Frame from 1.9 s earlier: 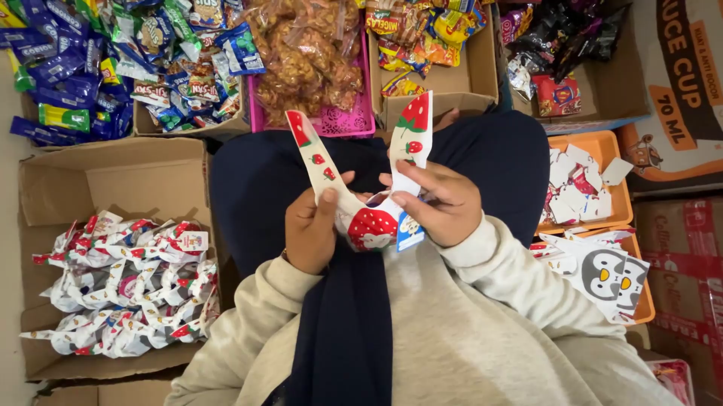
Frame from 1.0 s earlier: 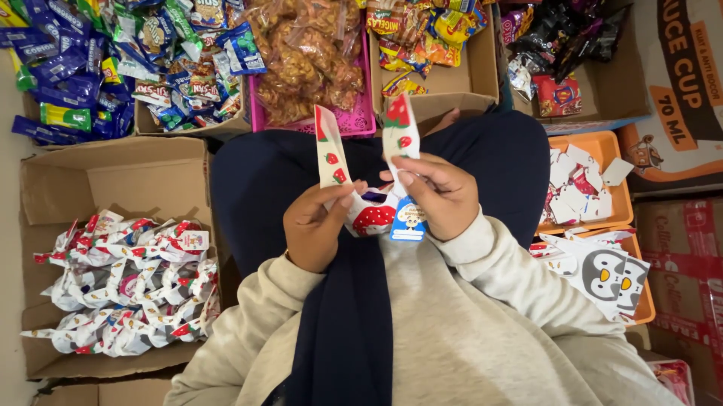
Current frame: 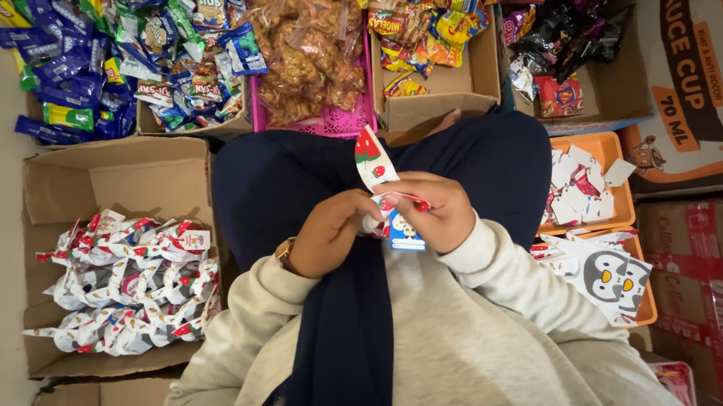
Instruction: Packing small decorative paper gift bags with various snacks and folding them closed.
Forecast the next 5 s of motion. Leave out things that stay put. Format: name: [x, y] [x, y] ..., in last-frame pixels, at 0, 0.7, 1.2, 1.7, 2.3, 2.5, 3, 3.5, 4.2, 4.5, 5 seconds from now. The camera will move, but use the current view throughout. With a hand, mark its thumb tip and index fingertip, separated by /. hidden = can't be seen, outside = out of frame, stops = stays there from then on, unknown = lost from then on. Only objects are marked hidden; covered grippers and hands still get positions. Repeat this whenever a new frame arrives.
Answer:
strawberry-print gift bag with blue tag: [381, 210] [368, 219] [367, 225] [371, 216] [360, 208] [355, 206] [361, 216] [381, 211] [354, 197] [346, 205] [348, 206]
left hand: [358, 210]/[379, 219] [355, 196]/[354, 162] [352, 190]/[372, 164] [366, 205]/[368, 181] [325, 174]/[344, 167] [325, 176]/[336, 177] [353, 200]/[338, 156] [391, 235]/[389, 193] [352, 179]/[355, 178] [337, 193]/[340, 194] [336, 221]/[329, 202]
right hand: [387, 200]/[381, 192] [389, 199]/[373, 199] [385, 202]/[371, 200] [385, 205]/[377, 202] [393, 230]/[377, 230] [400, 231]/[377, 233] [375, 219]/[372, 209] [390, 185]/[409, 159] [368, 212]/[367, 171] [360, 232]/[354, 164] [374, 228]/[358, 150]

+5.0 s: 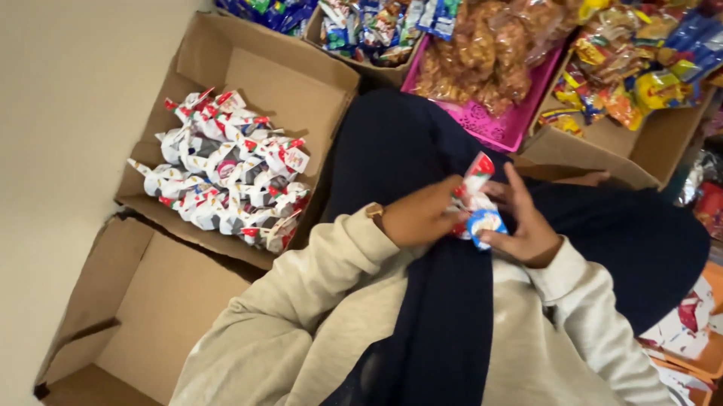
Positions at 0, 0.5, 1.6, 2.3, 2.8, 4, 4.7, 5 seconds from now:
strawberry-print gift bag with blue tag: [476, 210] [306, 141] [307, 167] hidden hidden hidden [398, 180] [398, 180]
white penguin-print gift bag: [649, 404] [649, 404] [649, 404] [649, 404] [649, 404] outside [596, 259] [591, 248]
left hand: [468, 219]/[469, 198] [301, 154]/[292, 116] [292, 156]/[291, 158] [339, 112]/[347, 114] [386, 109]/[392, 115] [511, 185]/[527, 170] [615, 267]/[655, 212] [591, 245]/[622, 205]
right hand: [480, 242]/[510, 163] [549, 201]/[567, 171] [548, 201]/[570, 169] outside outside outside [595, 251]/[594, 252] [594, 245]/[591, 237]

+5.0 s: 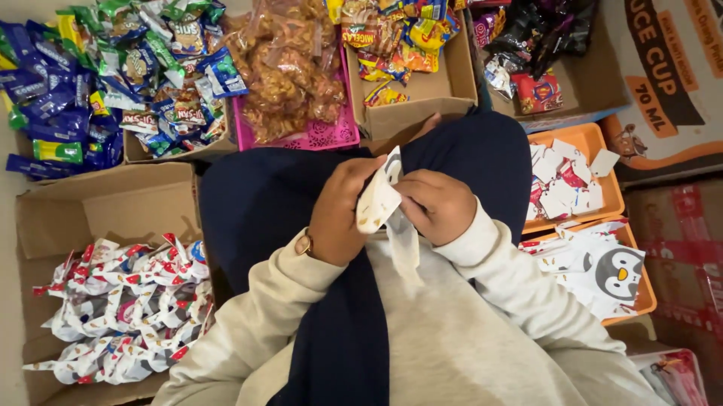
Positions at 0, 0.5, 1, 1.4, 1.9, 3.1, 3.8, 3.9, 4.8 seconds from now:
white penguin-print gift bag: [386, 203] [381, 214] [379, 208] [378, 205] [372, 203] [373, 205] [374, 212] stops
left hand: [385, 202]/[383, 158] [358, 192]/[376, 187] [354, 204]/[344, 181] [363, 203]/[365, 191] [353, 198]/[355, 186] [345, 204]/[346, 199] [375, 216]/[374, 203] [368, 210]/[375, 211] [351, 205]/[362, 202]
right hand: [398, 196]/[393, 191] [411, 194]/[397, 190] [402, 203]/[403, 185] [405, 200]/[396, 195] [399, 203]/[390, 190] [398, 195]/[398, 198] [391, 200]/[391, 204] [390, 202]/[390, 204] [379, 241]/[385, 241]

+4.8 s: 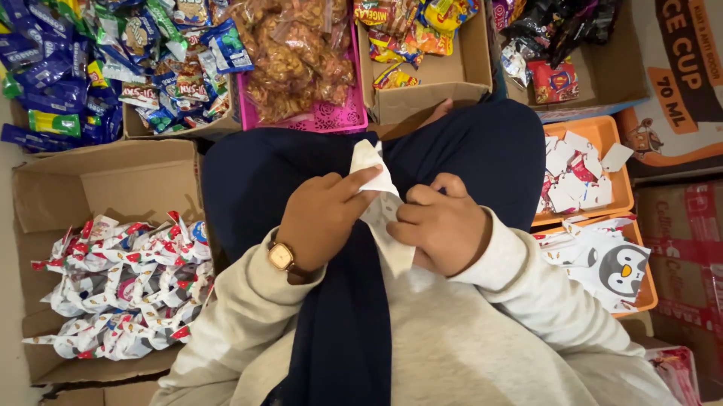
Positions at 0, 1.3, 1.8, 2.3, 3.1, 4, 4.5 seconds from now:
white penguin-print gift bag: [381, 203] [227, 164] [228, 150] [248, 151] [281, 208] [294, 216] [287, 214]
clear packet of brown crackers: [280, 101] [280, 101] [288, 101] [268, 61] [181, 217] [230, 207] [246, 203]
left hand: [361, 195]/[373, 193] [197, 172]/[209, 145] [205, 160]/[214, 133] [223, 158]/[237, 131] [256, 210]/[277, 180] [265, 214]/[291, 189] [249, 212]/[277, 189]
right hand: [389, 233]/[394, 233] [324, 130]/[322, 128] [328, 124]/[325, 125] [328, 89]/[325, 78] [314, 214]/[271, 211] [314, 213]/[292, 199] [308, 223]/[287, 226]

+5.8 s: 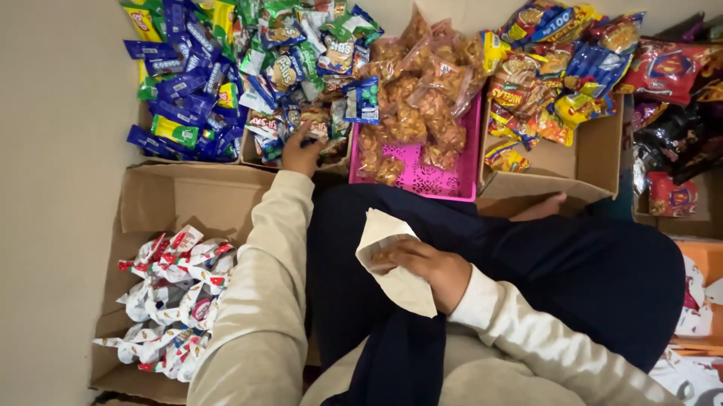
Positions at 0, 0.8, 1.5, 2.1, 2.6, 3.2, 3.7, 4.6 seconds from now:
white penguin-print gift bag: [391, 259] [390, 269] [384, 288] [382, 289] [384, 289] [387, 299] [381, 290] [386, 280]
brown, white and green snack packet: [315, 123] [342, 297] [410, 334] [386, 301] hidden hidden hidden [379, 303]
left hand: [324, 138]/[310, 119] [327, 303]/[293, 280] [380, 325]/[376, 324] [375, 281]/[361, 265] [377, 266]/[378, 258] [366, 277]/[377, 251] [381, 270]/[378, 229] [344, 246]/[319, 205]
right hand: [402, 272]/[387, 253] [397, 284]/[389, 267] [401, 289]/[385, 281] [402, 300]/[379, 296] [402, 302]/[384, 301] [385, 314]/[385, 310] [397, 305]/[388, 303] [406, 300]/[387, 293]

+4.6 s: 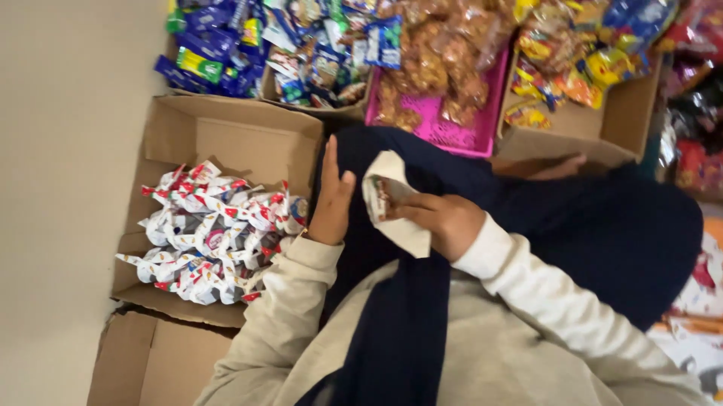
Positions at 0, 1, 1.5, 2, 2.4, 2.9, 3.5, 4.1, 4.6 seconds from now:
white penguin-print gift bag: [392, 203] [356, 165] [360, 165] [358, 162] [357, 162] [362, 167] [374, 206] [380, 230] [373, 223]
brown, white and green snack packet: [382, 203] [339, 162] [344, 161] [342, 156] [341, 156] [348, 161] [358, 207] [359, 217] [359, 226]
dark blue snack packet: hidden hidden hidden hidden hidden [213, 79] [316, 180] [365, 224] [370, 213]
left hand: [355, 173]/[334, 138] [250, 121]/[244, 110] [214, 93]/[204, 93] [236, 104]/[211, 89] [238, 102]/[225, 102] [239, 95]/[218, 89] [284, 181]/[300, 171] [361, 209]/[369, 213] [318, 181]/[331, 177]
right hand: [409, 222]/[392, 216] [375, 174]/[358, 170] [382, 183]/[360, 169] [373, 174]/[358, 166] [371, 176]/[357, 167] [376, 187]/[361, 175] [380, 227]/[370, 216] [384, 244]/[375, 235] [392, 236]/[379, 225]

